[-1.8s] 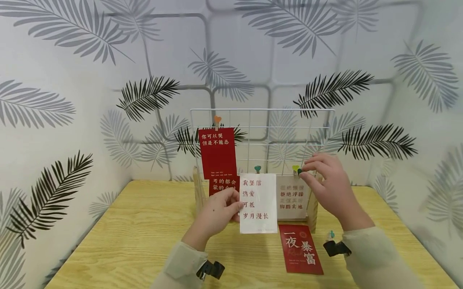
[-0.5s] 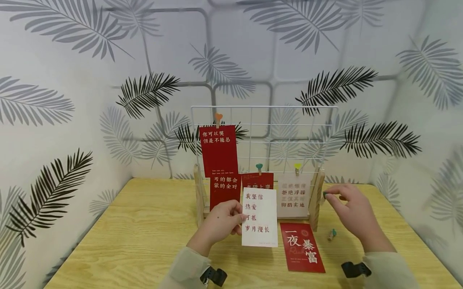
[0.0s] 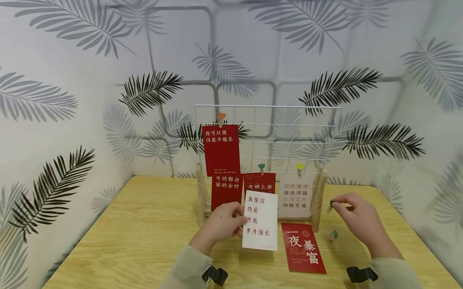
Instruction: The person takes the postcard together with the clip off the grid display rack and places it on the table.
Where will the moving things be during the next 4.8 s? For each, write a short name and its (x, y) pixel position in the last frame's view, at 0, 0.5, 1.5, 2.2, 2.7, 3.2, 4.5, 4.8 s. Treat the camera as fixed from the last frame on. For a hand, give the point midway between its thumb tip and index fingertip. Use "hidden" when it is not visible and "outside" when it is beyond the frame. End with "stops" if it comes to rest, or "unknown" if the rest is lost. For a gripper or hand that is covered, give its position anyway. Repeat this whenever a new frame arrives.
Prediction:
white postcard with red text: (260, 220) (264, 230) (267, 245) (272, 251) stops
green heart clip: (331, 206) (333, 212) (343, 226) (343, 231) stops
left hand: (247, 213) (252, 221) (254, 228) (255, 233) (256, 231) (255, 222) (242, 201) (237, 198)
right hand: (324, 197) (325, 203) (335, 215) (335, 219) (335, 217) (332, 212) (325, 199) (324, 198)

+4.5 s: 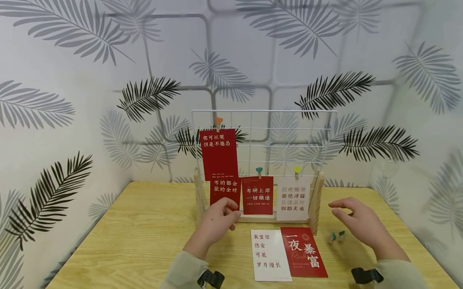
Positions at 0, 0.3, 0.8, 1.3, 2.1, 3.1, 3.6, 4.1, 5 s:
left hand: (240, 205) (236, 201) (230, 196) (221, 190) (214, 182) (208, 163) (207, 158) (208, 153) (209, 151)
right hand: (323, 201) (322, 200) (321, 198) (308, 200) (280, 182) (255, 146) (243, 135) (232, 125) (221, 127)

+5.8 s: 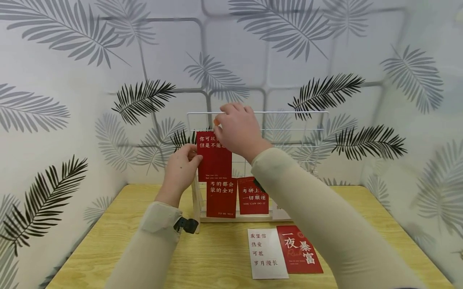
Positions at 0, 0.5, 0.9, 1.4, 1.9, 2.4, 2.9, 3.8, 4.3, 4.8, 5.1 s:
red postcard with two lines of white text: (214, 157) (213, 156) (212, 157) (212, 157) (213, 160) (214, 164) (215, 170) (219, 191) (221, 200) (225, 218) (228, 226)
orange heart clip: (216, 124) (215, 126) (215, 128) (215, 129) (221, 125) (228, 123) (234, 132) (254, 152) (281, 162) (309, 180) (318, 191)
left hand: (204, 151) (204, 152) (203, 153) (203, 154) (203, 157) (204, 159) (205, 166) (209, 185) (211, 194) (216, 207) (218, 213)
right hand: (218, 126) (217, 125) (218, 126) (218, 127) (224, 123) (230, 123) (236, 133) (254, 148) (281, 159) (306, 174) (314, 184)

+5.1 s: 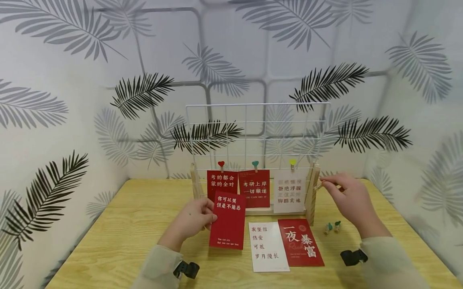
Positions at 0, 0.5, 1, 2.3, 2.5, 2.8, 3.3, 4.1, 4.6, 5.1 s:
red postcard with two lines of white text: (228, 221) (230, 227) (233, 232) (234, 241) stops
orange heart clip: (319, 185) (333, 201) (341, 215) (342, 228) stops
left hand: (219, 208) (221, 215) (223, 221) (223, 227) (223, 228) (223, 228) (224, 219) (226, 210) (229, 209) (233, 208)
right hand: (315, 178) (326, 193) (334, 205) (335, 216) (334, 216) (335, 214) (335, 210) (332, 201) (331, 196) (323, 191)

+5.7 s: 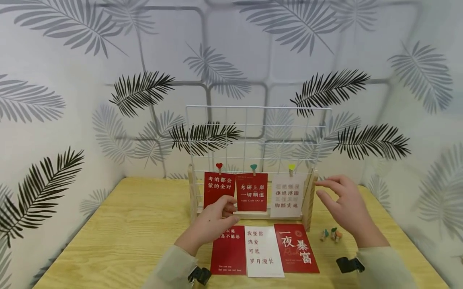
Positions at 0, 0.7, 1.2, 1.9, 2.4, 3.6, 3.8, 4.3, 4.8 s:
left hand: (239, 204) (255, 201) (266, 195) (272, 194) (274, 194) (273, 193) (273, 193) (271, 194) (267, 193)
right hand: (310, 185) (291, 168) (288, 166) (287, 165) (287, 166) (288, 167) (290, 168) (292, 168) (297, 167)

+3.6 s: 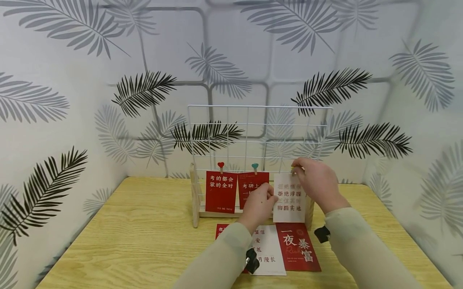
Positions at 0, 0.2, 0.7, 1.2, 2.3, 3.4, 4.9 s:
white postcard with red and gray text: (289, 197) (289, 198) (286, 199) (282, 198) (267, 201) (241, 204) (194, 238)
yellow heart clip: (293, 169) (294, 169) (296, 171) (299, 171) (315, 184) (326, 200) (344, 221)
left hand: (275, 192) (275, 192) (272, 193) (269, 192) (254, 195) (229, 198) (187, 224)
right hand: (290, 166) (291, 167) (293, 167) (298, 167) (311, 180) (320, 190) (337, 209)

